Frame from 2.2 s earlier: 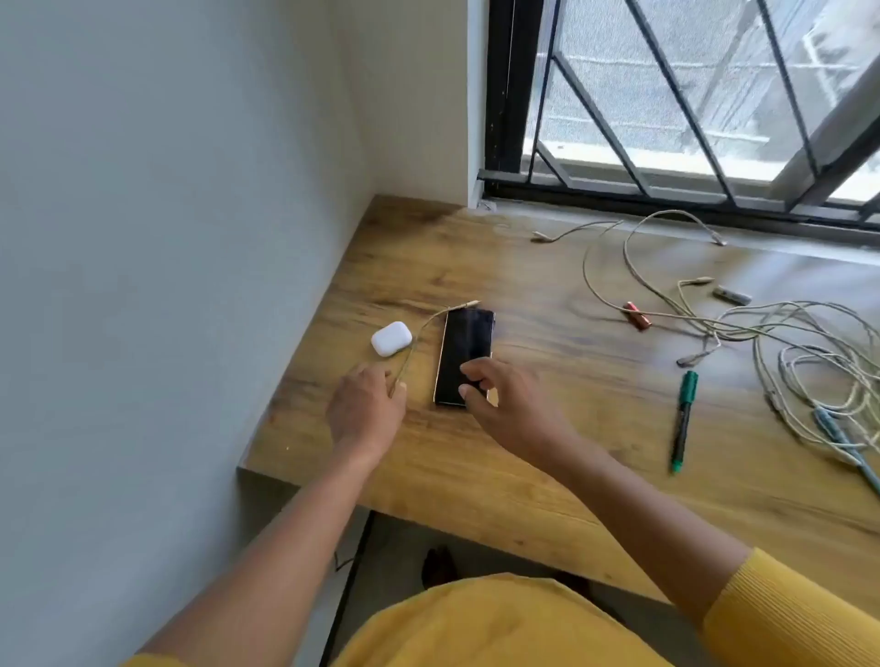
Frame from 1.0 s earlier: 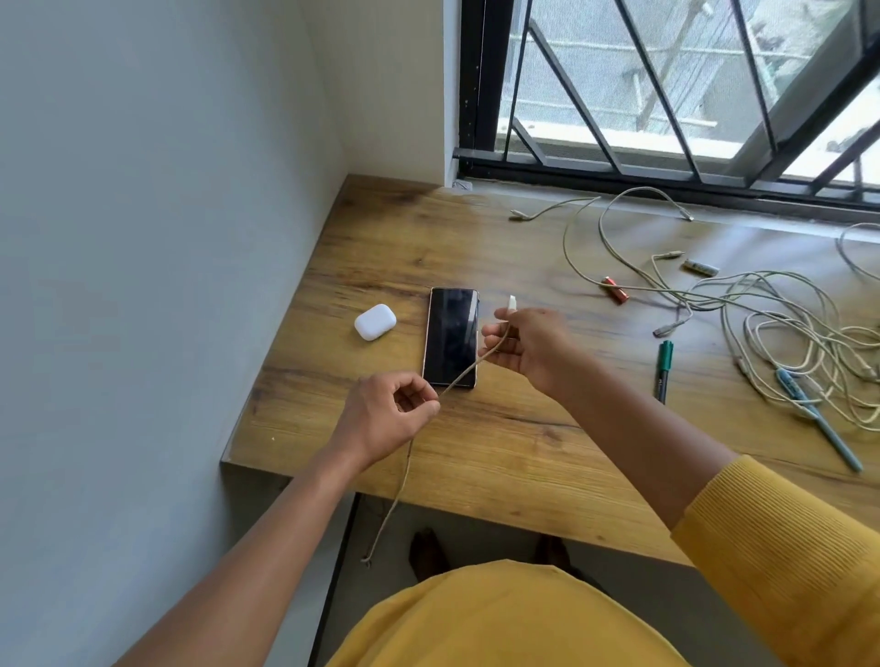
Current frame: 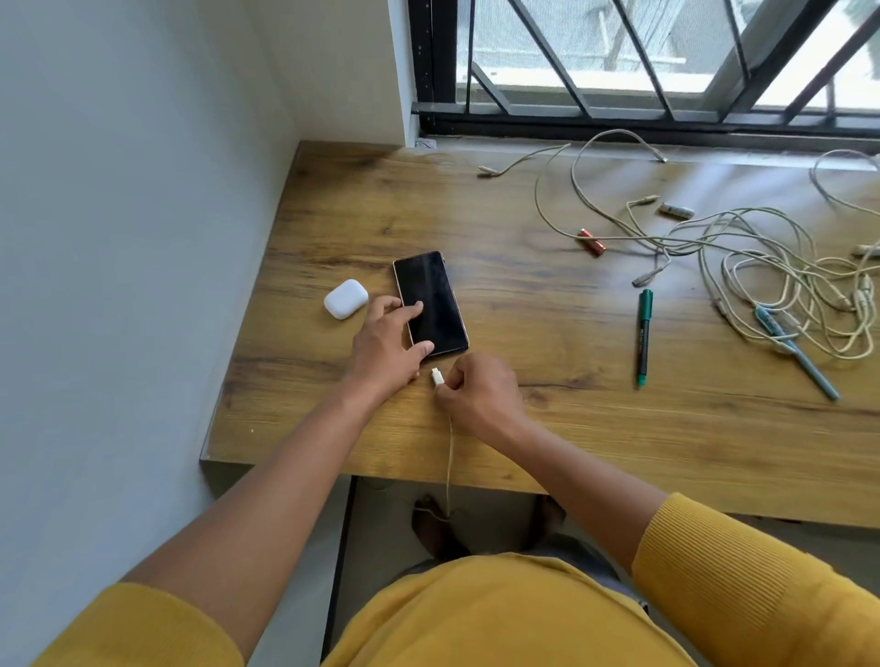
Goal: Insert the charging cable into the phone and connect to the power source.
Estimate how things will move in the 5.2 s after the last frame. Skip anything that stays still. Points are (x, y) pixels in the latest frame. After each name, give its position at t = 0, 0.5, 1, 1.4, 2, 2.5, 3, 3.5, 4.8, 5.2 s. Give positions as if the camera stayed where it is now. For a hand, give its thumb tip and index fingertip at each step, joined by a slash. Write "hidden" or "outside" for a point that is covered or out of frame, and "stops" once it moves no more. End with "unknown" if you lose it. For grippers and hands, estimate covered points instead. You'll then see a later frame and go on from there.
black smartphone: (432, 305) (431, 305) (431, 305) (431, 305) (430, 303) (427, 306) (429, 339) stops
white earphone charging cable: hidden hidden hidden hidden hidden hidden (402, 492) (402, 492) (372, 483) (354, 489)
left hand: (428, 342)/(417, 303) (420, 331)/(419, 302) (420, 330)/(415, 282) (421, 331)/(414, 284) (423, 333)/(416, 288) (413, 327)/(416, 290) (366, 346)/(374, 325) (325, 459)/(340, 450) (352, 474)/(353, 467) (354, 493)/(357, 489)
right hand: (442, 387)/(449, 395) (449, 373)/(452, 382) (455, 371)/(457, 379) (449, 369)/(454, 376) (460, 361)/(462, 370) (461, 361)/(463, 369) (462, 381)/(469, 374) (404, 474)/(404, 477) (369, 499)/(372, 475) (364, 513)/(358, 501)

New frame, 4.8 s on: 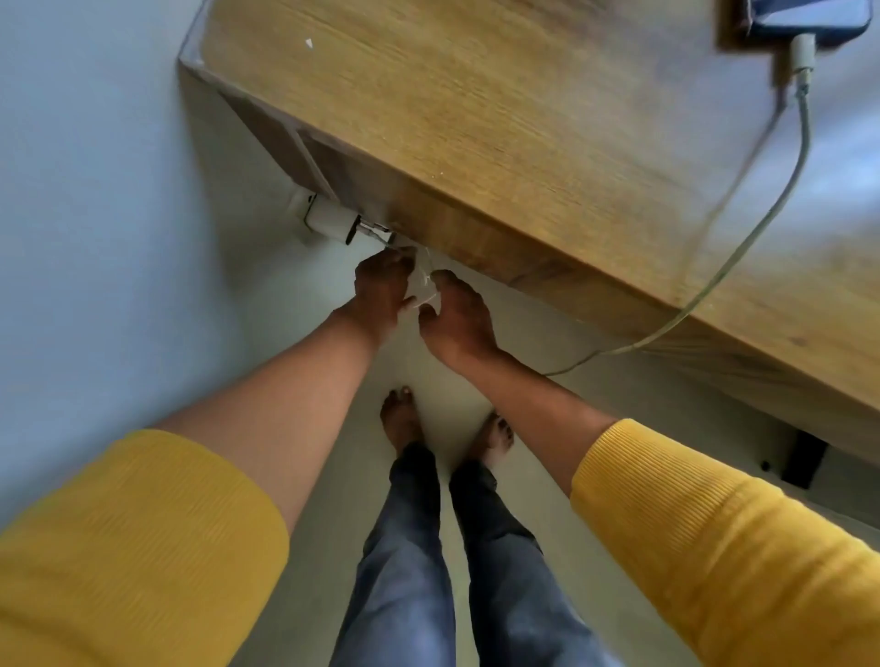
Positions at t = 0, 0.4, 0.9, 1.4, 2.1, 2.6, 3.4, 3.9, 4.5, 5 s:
white earphone charging cable: (428, 287) (409, 285) (423, 313) (449, 390) (496, 305) (519, 287) (788, 64) outside outside outside
left hand: (408, 264)/(407, 258) (409, 288)/(418, 285) (402, 345)/(423, 332) (409, 336)/(425, 321) (505, 455)/(534, 412) (494, 269)/(525, 239) (639, 456)/(618, 428) (560, 276)/(595, 269) (787, 94)/(784, 338) outside
right hand: (426, 304)/(434, 276) (418, 318)/(410, 302) (424, 342)/(410, 342) (438, 295)/(412, 346) (519, 308)/(489, 325) (576, 415)/(543, 392) (726, 338)/(659, 331) (766, 324)/(640, 355) (826, 58)/(829, 19) outside

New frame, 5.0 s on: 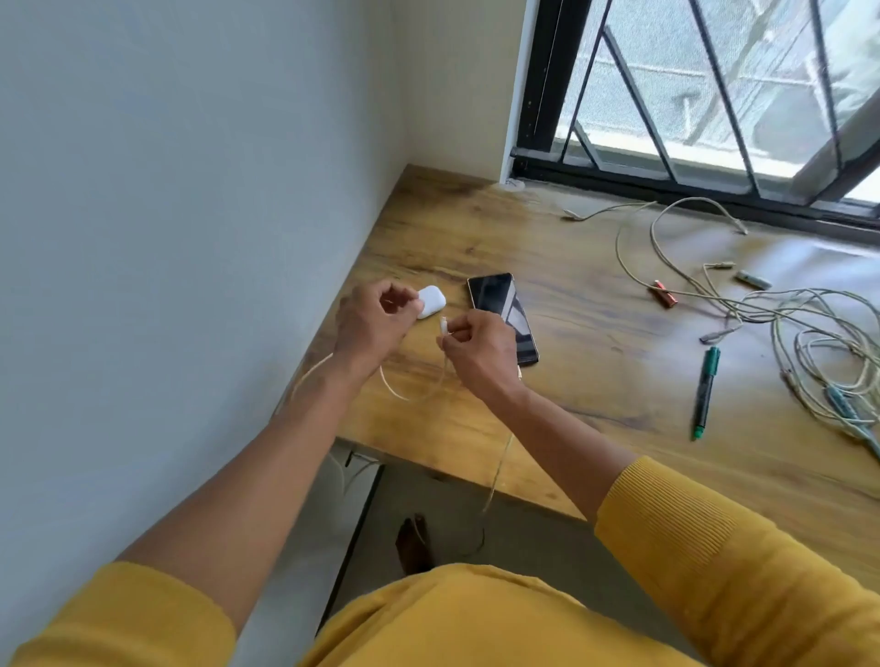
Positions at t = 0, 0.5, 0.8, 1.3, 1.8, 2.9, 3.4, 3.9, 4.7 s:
white earphone case: (430, 300) (428, 299) (428, 299) (427, 299) (427, 298) (426, 296) (428, 297) (426, 301) (425, 332)
white earphone charging cable: (319, 364) (414, 398) (415, 397) (415, 396) (414, 396) (413, 393) (414, 393) (418, 387) (328, 458)
left hand: (420, 301)/(415, 300) (424, 312)/(427, 284) (427, 314)/(429, 286) (428, 315)/(427, 285) (427, 314)/(427, 284) (426, 315)/(425, 284) (426, 313)/(427, 284) (429, 326)/(432, 281) (382, 519)/(390, 493)
right hand: (443, 334)/(446, 331) (444, 325)/(444, 333) (441, 321)/(444, 329) (437, 320)/(444, 325) (438, 321)/(444, 326) (438, 321)/(442, 328) (442, 319)/(442, 332) (436, 323)/(446, 320) (427, 491)/(414, 485)

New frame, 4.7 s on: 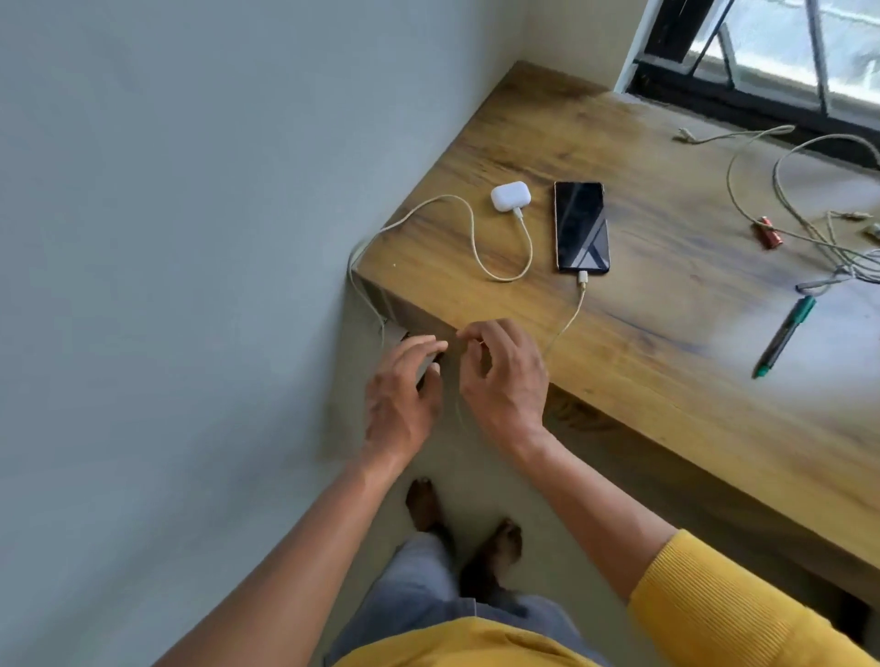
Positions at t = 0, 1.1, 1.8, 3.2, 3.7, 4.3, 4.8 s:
left hand: (431, 365)/(442, 347) (390, 385)/(391, 361) (383, 368)/(386, 341) (393, 337)/(386, 322) (397, 341)/(389, 322) (417, 345)/(419, 340) (415, 345)/(413, 333)
right hand: (477, 346)/(466, 338) (412, 386)/(406, 373) (403, 351)/(412, 329) (398, 328)/(404, 305) stops

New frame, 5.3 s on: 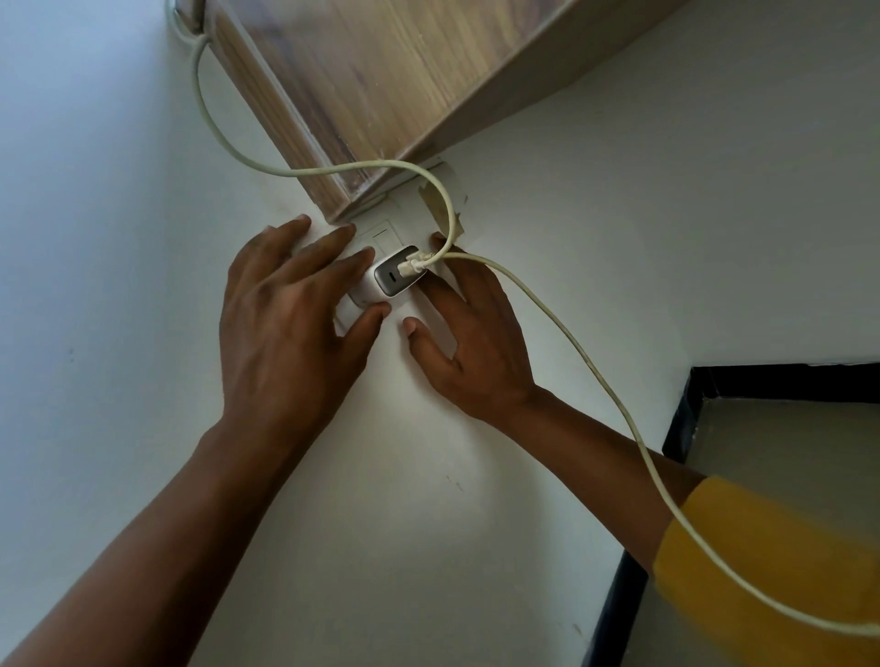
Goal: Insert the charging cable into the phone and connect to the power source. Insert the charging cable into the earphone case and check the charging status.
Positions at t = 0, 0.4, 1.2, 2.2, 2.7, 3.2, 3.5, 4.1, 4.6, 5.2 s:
off-white phone charging cable: (626, 413) (626, 413) (626, 413) (626, 413) (626, 413) (626, 413) (626, 413) (626, 413) outside outside
left hand: (382, 303)/(362, 250) (372, 308)/(347, 252) (376, 374)/(326, 286) outside unknown
right hand: (408, 318)/(415, 262) (402, 323)/(414, 265) (448, 373)/(477, 301) (96, 31)/outside unknown

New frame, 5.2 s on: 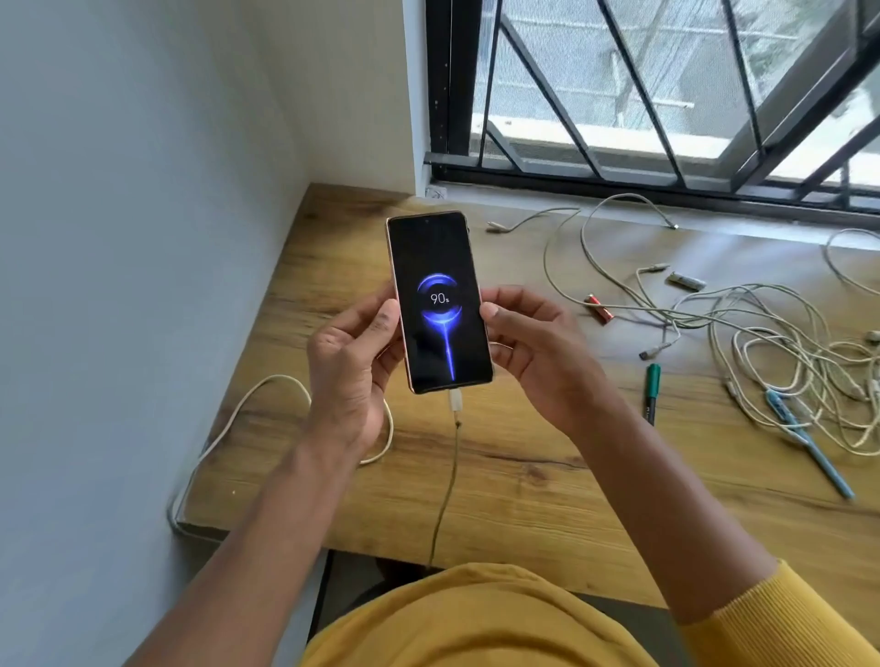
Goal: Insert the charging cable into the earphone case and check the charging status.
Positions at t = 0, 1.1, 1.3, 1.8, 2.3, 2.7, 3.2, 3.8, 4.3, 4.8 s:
black smartphone: (440, 301) (456, 260) (459, 262) (443, 299) (434, 344) (442, 362) (440, 363) (412, 358) stops
white earphone case: (346, 351) (346, 351) (346, 351) (346, 351) (346, 351) (346, 351) (346, 351) (346, 353) (350, 353) (357, 333)
white earphone charging cable: (261, 382) (261, 382) (261, 382) (261, 382) (261, 382) (261, 382) (261, 382) (248, 394) (247, 399) (226, 412)
left hand: (398, 312)/(399, 288) (400, 269)/(416, 234) (402, 271)/(417, 236) (397, 308)/(400, 284) (401, 353)/(402, 340) (411, 366)/(415, 360) (408, 363)/(414, 368) (344, 368)/(332, 344) (347, 373)/(327, 343) (347, 364)/(330, 313)
right hand: (484, 314)/(473, 301) (518, 292)/(498, 274) (519, 295)/(500, 276) (491, 313)/(472, 295) (467, 346)/(460, 344) (469, 363)/(459, 360) (476, 370)/(466, 378) (426, 354)/(414, 345) (379, 348)/(364, 334) (368, 351)/(366, 311)

